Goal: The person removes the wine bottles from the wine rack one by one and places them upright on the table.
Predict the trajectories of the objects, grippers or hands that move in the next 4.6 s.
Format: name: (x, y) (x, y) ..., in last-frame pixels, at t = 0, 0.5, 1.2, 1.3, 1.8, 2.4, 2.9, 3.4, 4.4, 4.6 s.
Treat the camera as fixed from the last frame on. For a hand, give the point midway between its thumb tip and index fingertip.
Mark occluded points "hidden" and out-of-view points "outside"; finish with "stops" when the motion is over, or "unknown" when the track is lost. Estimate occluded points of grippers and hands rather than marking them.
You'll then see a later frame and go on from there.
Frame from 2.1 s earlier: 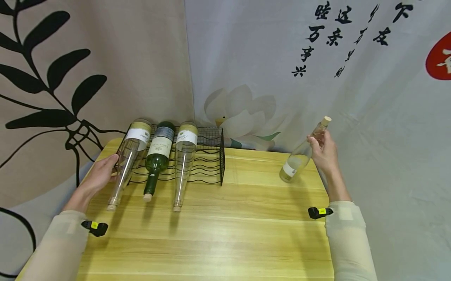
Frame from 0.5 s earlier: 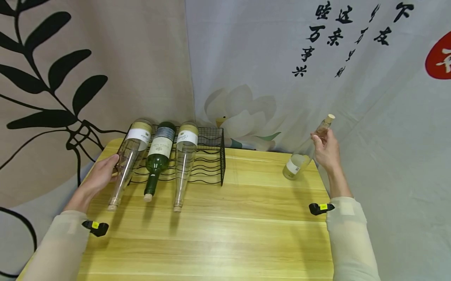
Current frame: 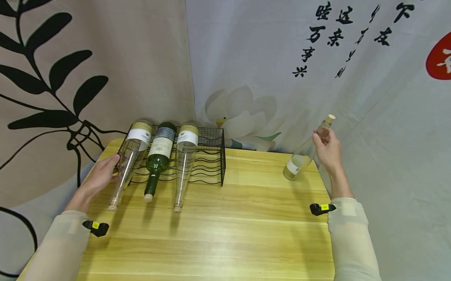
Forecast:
right hand: (312, 132) (315, 128) (321, 131) (322, 133) (323, 138) (301, 142) (268, 147) (245, 150) (227, 151) (225, 151)

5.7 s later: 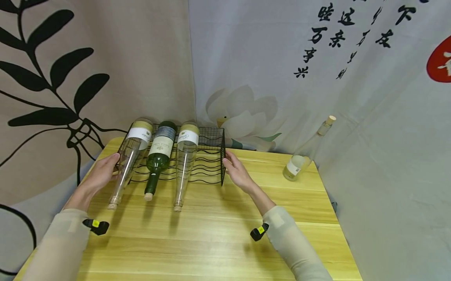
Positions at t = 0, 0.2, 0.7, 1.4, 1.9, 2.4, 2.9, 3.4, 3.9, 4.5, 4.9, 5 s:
left hand: (116, 153) (117, 153) (116, 153) (115, 152) (111, 148) (105, 143) (107, 138) (126, 140) (157, 158) (179, 180) (182, 186) (182, 187)

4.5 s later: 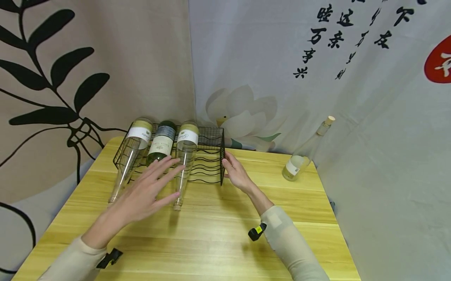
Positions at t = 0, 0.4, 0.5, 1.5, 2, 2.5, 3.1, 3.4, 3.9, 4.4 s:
left hand: (178, 179) (182, 185) (182, 186) (179, 191) (180, 201) (184, 200) (184, 196) stops

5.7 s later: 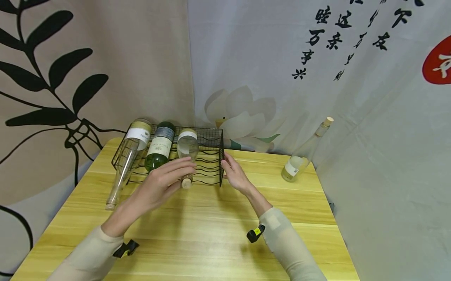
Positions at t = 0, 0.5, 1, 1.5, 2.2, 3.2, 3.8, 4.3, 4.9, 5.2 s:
clear corked glass bottle with white label: (187, 152) (186, 146) (187, 140) (185, 139) (183, 135) (180, 143) (184, 165) (194, 184) (202, 201) (203, 204)
left hand: (185, 175) (182, 163) (182, 153) (182, 141) (177, 128) (173, 130) (181, 145) (193, 161) (204, 172) (206, 175)

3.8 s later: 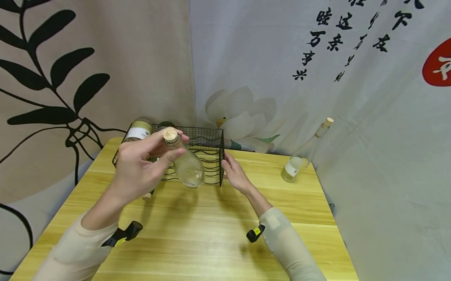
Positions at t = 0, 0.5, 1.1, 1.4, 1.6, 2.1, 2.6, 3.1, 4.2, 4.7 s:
clear corked glass bottle with white label: (186, 165) (196, 184) (203, 200) (204, 204) (205, 204) (207, 206) stops
left hand: (183, 144) (195, 160) (205, 171) (207, 175) (209, 176) (211, 178) (214, 180) (215, 180) (217, 177) (212, 175)

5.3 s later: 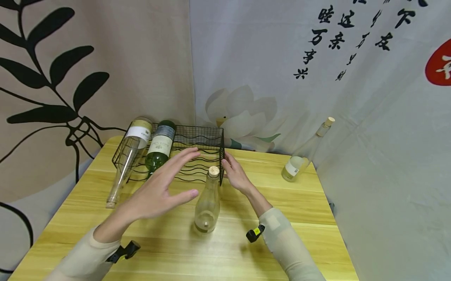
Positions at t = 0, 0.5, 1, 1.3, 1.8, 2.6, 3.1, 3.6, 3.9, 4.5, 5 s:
left hand: (195, 171) (167, 158) (141, 147) (128, 145) (111, 142) (110, 147) (112, 149) stops

